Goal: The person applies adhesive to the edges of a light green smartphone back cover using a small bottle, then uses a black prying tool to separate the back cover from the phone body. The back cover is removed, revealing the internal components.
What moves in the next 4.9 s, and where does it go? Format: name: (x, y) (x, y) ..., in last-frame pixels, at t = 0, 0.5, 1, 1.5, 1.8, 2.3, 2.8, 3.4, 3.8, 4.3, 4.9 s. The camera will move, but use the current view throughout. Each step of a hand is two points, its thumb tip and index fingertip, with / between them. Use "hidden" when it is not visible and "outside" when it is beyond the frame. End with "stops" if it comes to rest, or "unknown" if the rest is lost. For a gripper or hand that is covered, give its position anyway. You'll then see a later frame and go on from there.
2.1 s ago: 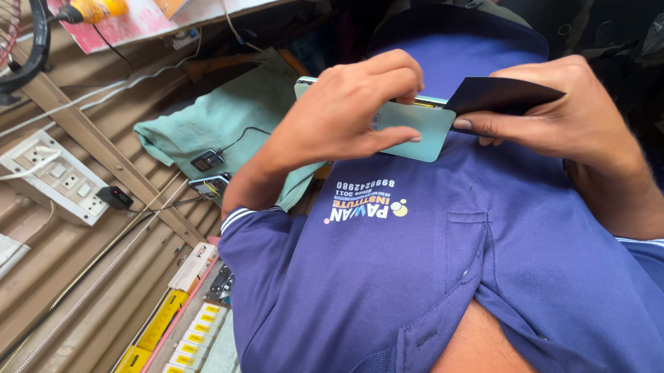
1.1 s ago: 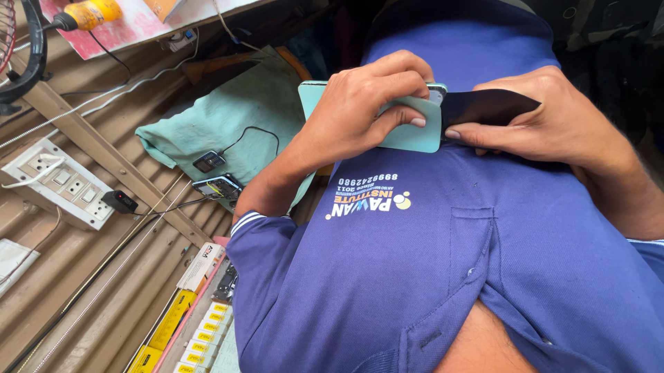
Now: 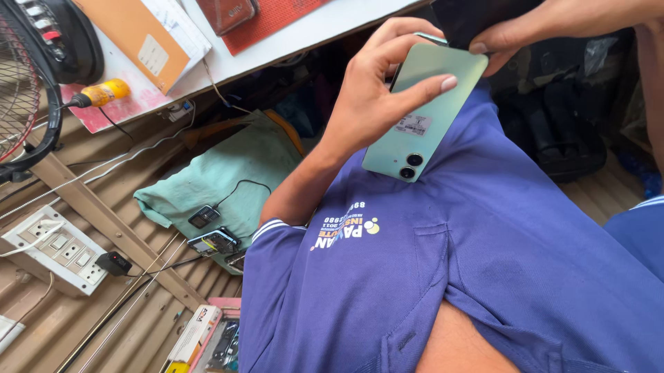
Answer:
light green smartphone body: (417, 98) (414, 98) (407, 89) (399, 95) (396, 97) (392, 97) (393, 85) (387, 93) (366, 140) (370, 64) (365, 55)
light green back cover: (423, 112) (418, 113) (405, 106) (397, 114) (394, 120) (396, 138) (393, 129) (388, 144) (377, 210) (372, 127) (364, 63)
black prying sheet: (482, 16) (508, 2) (515, 5) (500, 24) (492, 48) (492, 86) (484, 107) (489, 122) (494, 143) (498, 111) (469, 69)
left hand: (445, 84)/(440, 63) (438, 71)/(433, 62) (406, 66)/(404, 62) (406, 85)/(403, 75) (400, 92)/(399, 81) (404, 130)/(401, 110) (408, 144)/(407, 124) (402, 141)/(398, 120) (403, 158)/(393, 149) (386, 124)/(382, 107) (380, 83)/(377, 71)
right hand: (483, 47)/(476, 46) (487, 38)/(474, 26) (455, 39)/(466, 16) (441, 56)/(449, 20) (437, 77)/(445, 53) (438, 102)/(440, 87) (441, 126)/(439, 111) (439, 129)/(444, 118) (425, 134)/(442, 119) (429, 113)/(433, 98) (418, 89)/(414, 72)

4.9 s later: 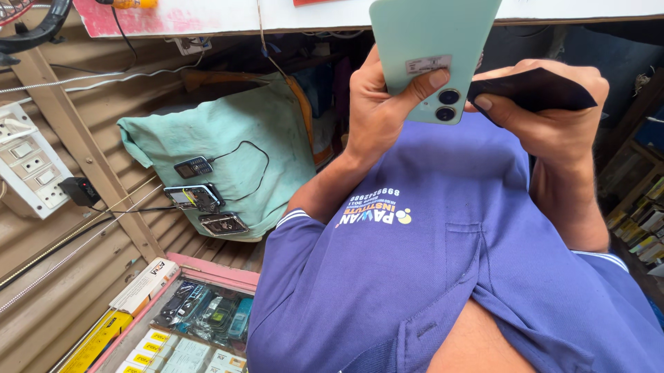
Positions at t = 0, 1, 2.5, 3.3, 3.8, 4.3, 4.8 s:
light green smartphone body: (436, 47) (423, 109) hidden hidden (422, 7) (405, 139) (409, 148)
light green back cover: (432, 54) (420, 117) (440, 14) (432, 29) (416, 61) (395, 205) (396, 214)
black prying sheet: (534, 89) (502, 129) (605, 32) (629, 33) (620, 51) (600, 171) (614, 190)
left hand: (441, 78)/(441, 66) (433, 144)/(431, 126) outside (473, 63)/(472, 47) (462, 76)/(459, 58) (434, 136)/(446, 106) (437, 133)/(449, 122)
right hand: (476, 95)/(480, 77) (460, 145)/(459, 139) (544, 8)/outside (570, 15)/(577, 10) (553, 52)/(558, 47) (542, 139)/(557, 129) (543, 147)/(564, 138)

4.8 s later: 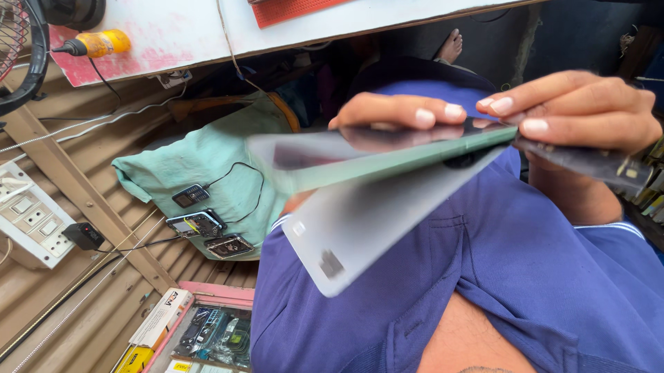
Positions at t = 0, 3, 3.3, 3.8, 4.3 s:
light green smartphone body: (384, 150) (471, 8) (433, 30) (467, 29) (449, 44)
right hand: (513, 131)/(532, 119) (504, 37)/(504, 7) (490, 49)/(481, 17) outside outside

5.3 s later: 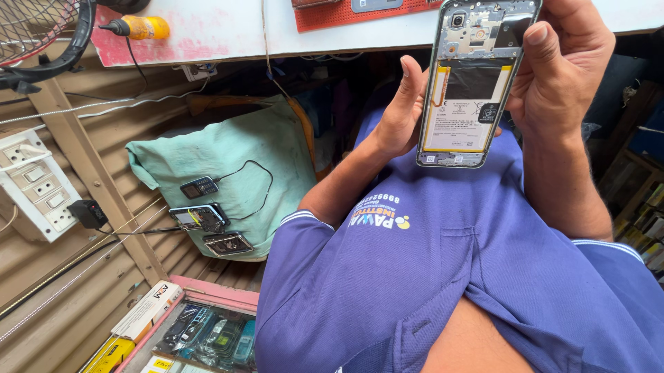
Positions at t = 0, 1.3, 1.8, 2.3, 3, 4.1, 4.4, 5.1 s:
light green smartphone body: (472, 83) (457, 127) (453, 123) (451, 117) (448, 128) (476, 122) (483, 124) (485, 124)
gray electric screwdriver: hidden hidden hidden hidden (566, 88) outside (638, 75) (630, 80)
left hand: (398, 65)/(481, 55) (431, 73)/(437, 58) (425, 55)/(429, 45) (423, 59)/(423, 44) (434, 65)/(442, 48) (453, 62)/(476, 35) (463, 59)/(489, 29) (472, 60)/(497, 25)
right hand: (541, 28)/outside (514, 68)/(510, 52) unknown

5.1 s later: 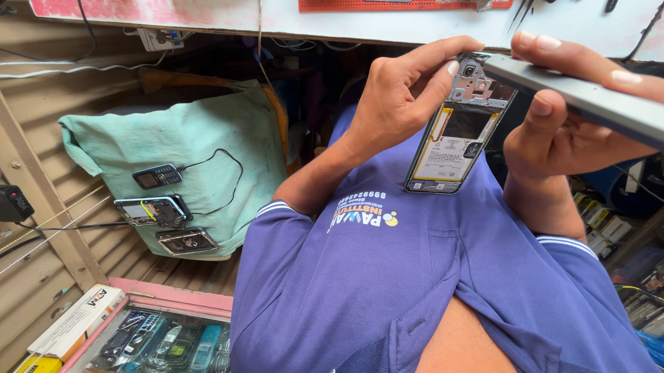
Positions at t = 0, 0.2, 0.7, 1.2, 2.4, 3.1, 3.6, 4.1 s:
light green smartphone body: (459, 126) (459, 130) (461, 131) (462, 129) (461, 126) (469, 67) (443, 33) outside
gray electric screwdriver: (581, 98) (581, 106) (579, 105) (577, 97) (582, 83) (529, 49) (479, 49) outside
left hand: (452, 68)/(475, 40) (453, 72)/(476, 43) (457, 72)/(481, 43) (458, 70)/(481, 41) (457, 68)/(479, 39) (440, 1)/outside outside outside
right hand: (540, 98)/(616, 81) (540, 101)/(609, 83) (545, 95)/(598, 67) (549, 98)/(623, 83) (574, 90)/(649, 63) (489, 98)/(497, 82) (459, 67)/(470, 54) (413, 4)/outside

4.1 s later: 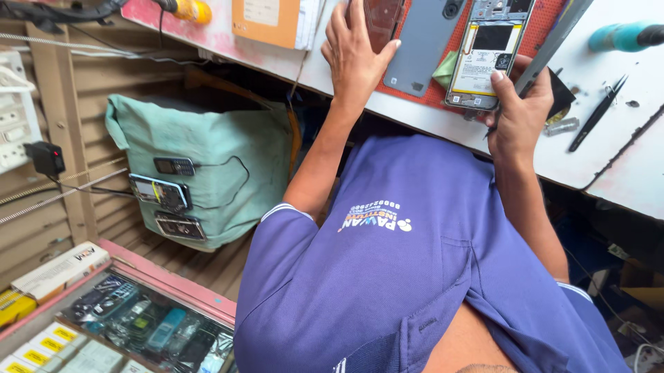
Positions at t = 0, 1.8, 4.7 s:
light green smartphone body: (490, 47) (474, 60) (474, 60)
gray electric screwdriver: (552, 44) outside hidden
brown wallet phone case: (380, 23) outside (341, 23)
blue-gray phone back panel: (423, 44) (423, 44) (398, 17)
left hand: (411, 21)/outside (408, 89)/(412, 63) (416, 61)/(405, 10)
right hand: (498, 65)/(512, 50) outside unknown

